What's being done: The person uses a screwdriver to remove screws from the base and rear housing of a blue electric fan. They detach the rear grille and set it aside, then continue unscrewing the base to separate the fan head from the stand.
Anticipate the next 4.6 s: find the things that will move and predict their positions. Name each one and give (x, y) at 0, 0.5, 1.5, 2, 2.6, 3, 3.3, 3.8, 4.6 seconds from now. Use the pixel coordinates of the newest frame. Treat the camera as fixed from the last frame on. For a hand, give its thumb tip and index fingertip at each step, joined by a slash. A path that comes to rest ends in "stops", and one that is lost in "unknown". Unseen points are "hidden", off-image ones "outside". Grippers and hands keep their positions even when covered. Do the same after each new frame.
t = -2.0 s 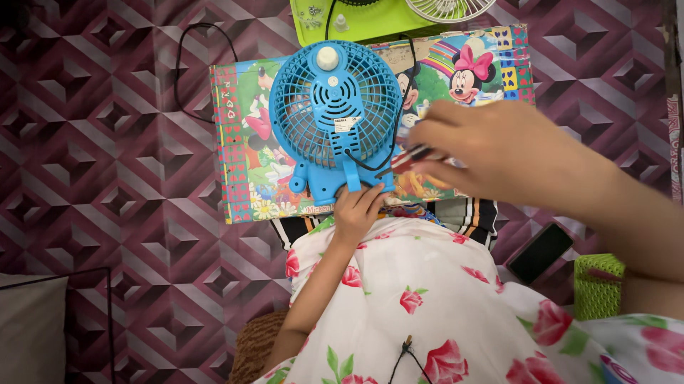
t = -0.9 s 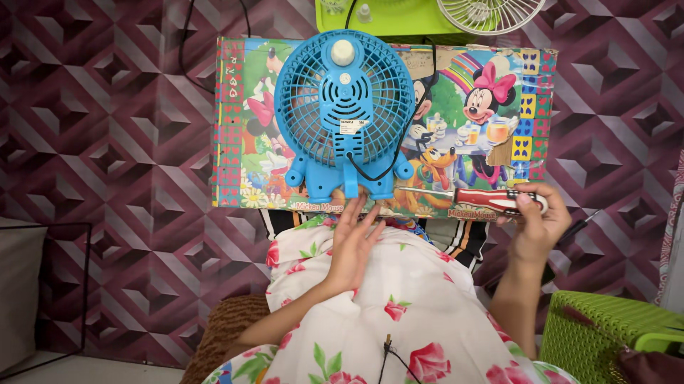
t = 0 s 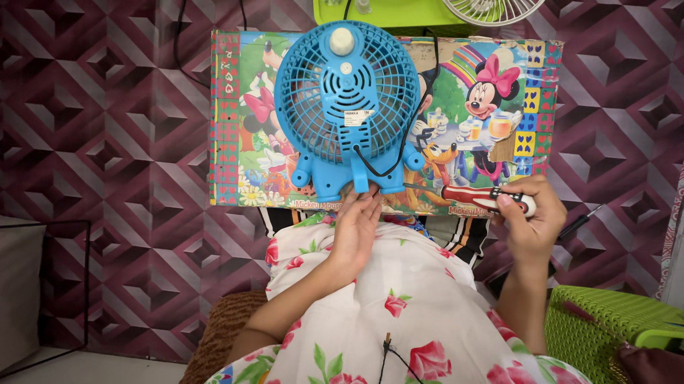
blue electric fan: (348, 105) (339, 108) (353, 123) (354, 129) (354, 126) (354, 126) (353, 127) (352, 120) (352, 118)
screwdriver with American flag handle: (470, 196) (476, 210) (476, 195) (433, 192) (405, 187) (390, 190) (381, 192) (386, 180) (388, 184)
left hand: (366, 200)/(368, 185) (354, 195)/(358, 181) (371, 208)/(384, 191) (373, 211)/(385, 197) (371, 213)/(385, 201) (372, 213)/(383, 199) (371, 213)/(382, 198) (370, 208)/(382, 196) (371, 205)/(386, 195)
right hand: (503, 196)/(506, 194) (520, 205)/(520, 202) (512, 195)/(552, 180) (451, 199)/(477, 174) (417, 198)/(428, 172) (395, 198)/(409, 182) (386, 208)/(388, 187) (394, 215)/(384, 166) (406, 199)/(398, 164)

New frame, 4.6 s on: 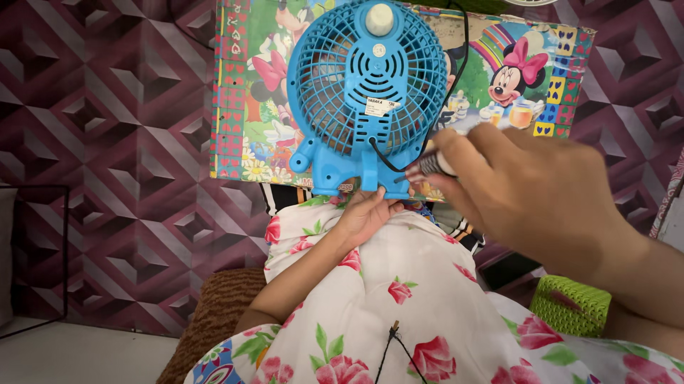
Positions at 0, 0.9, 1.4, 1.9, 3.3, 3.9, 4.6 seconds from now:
blue electric fan: (368, 92) (369, 91) (371, 94) (361, 80) (455, 59) (442, 54) (440, 48)
screwdriver with American flag handle: (425, 169) (443, 180) (493, 180) (560, 152) (514, 166) (532, 184) (602, 287)
left hand: (382, 188)/(397, 178) (384, 186)/(399, 176) (387, 186)/(400, 174) (365, 178)/(354, 148) (431, 122)/outside (408, 119)/outside (410, 124)/outside
right hand: (444, 185)/(440, 147) (444, 189)/(465, 144) (502, 187)/(526, 144) (597, 145)/(604, 145) (483, 157)/(511, 141) (483, 163)/(505, 153) (466, 137)/(482, 106)

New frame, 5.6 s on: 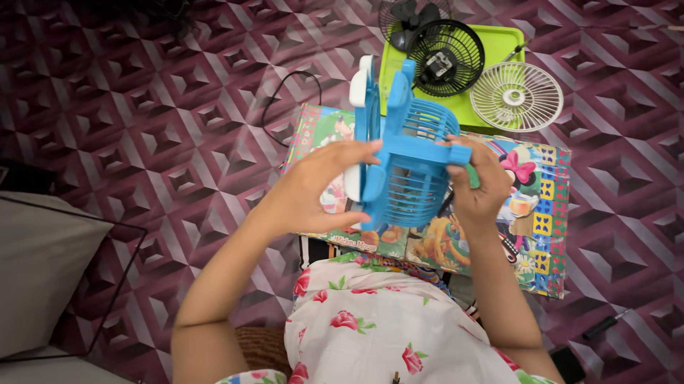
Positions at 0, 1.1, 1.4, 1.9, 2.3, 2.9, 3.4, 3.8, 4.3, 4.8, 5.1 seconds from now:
blue electric fan: (404, 151) (381, 155) (385, 152) (376, 149) (377, 145) (364, 142) (368, 144) (368, 145) (372, 146) (398, 145) (409, 147)
screwdriver with American flag handle: (504, 244) (504, 244) (483, 226) (574, 201) hidden hidden (423, 148) (409, 161) (417, 169) (449, 178) (459, 180)
left hand: (362, 212)/(371, 140) (379, 209)/(376, 168) (374, 203)/(370, 160) (355, 191)/(350, 145) (345, 189)/(343, 148) (332, 191)/(328, 151) (338, 195)/(338, 155) (345, 199)/(343, 159) (355, 198)/(353, 156) (386, 205)/(383, 162) (401, 207)/(400, 164)
right hand: (447, 160)/(453, 141) (482, 235)/(501, 207) (499, 262)/(514, 236) (628, 228)/(604, 221) (524, 208)/(544, 189) (496, 187)/(518, 169) (513, 175)/(533, 158) (513, 180)/(529, 156) (519, 177)/(532, 149) (543, 174)/(559, 141) (552, 193)/(576, 146)

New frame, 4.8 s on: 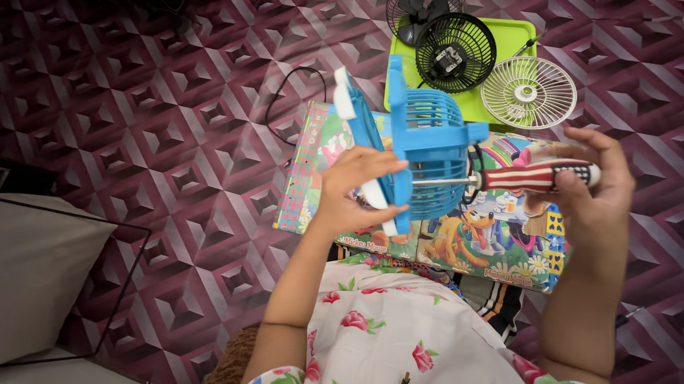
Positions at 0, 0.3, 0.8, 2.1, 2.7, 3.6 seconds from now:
blue electric fan: (415, 147) (426, 149) stops
screwdriver with American flag handle: (506, 179) (524, 182) (528, 188) (528, 197) (530, 194) (549, 211)
left hand: (402, 207)/(400, 165) (417, 210)/(418, 166) (421, 215)/(420, 154) (419, 218)/(422, 165) (421, 217)/(421, 164) (413, 215)/(418, 162)
right hand: (559, 175)/(575, 142) (569, 195)/(593, 147) (561, 208)/(607, 171) (596, 191)/(600, 164) (578, 208)/(603, 184) (618, 212)/(643, 199)

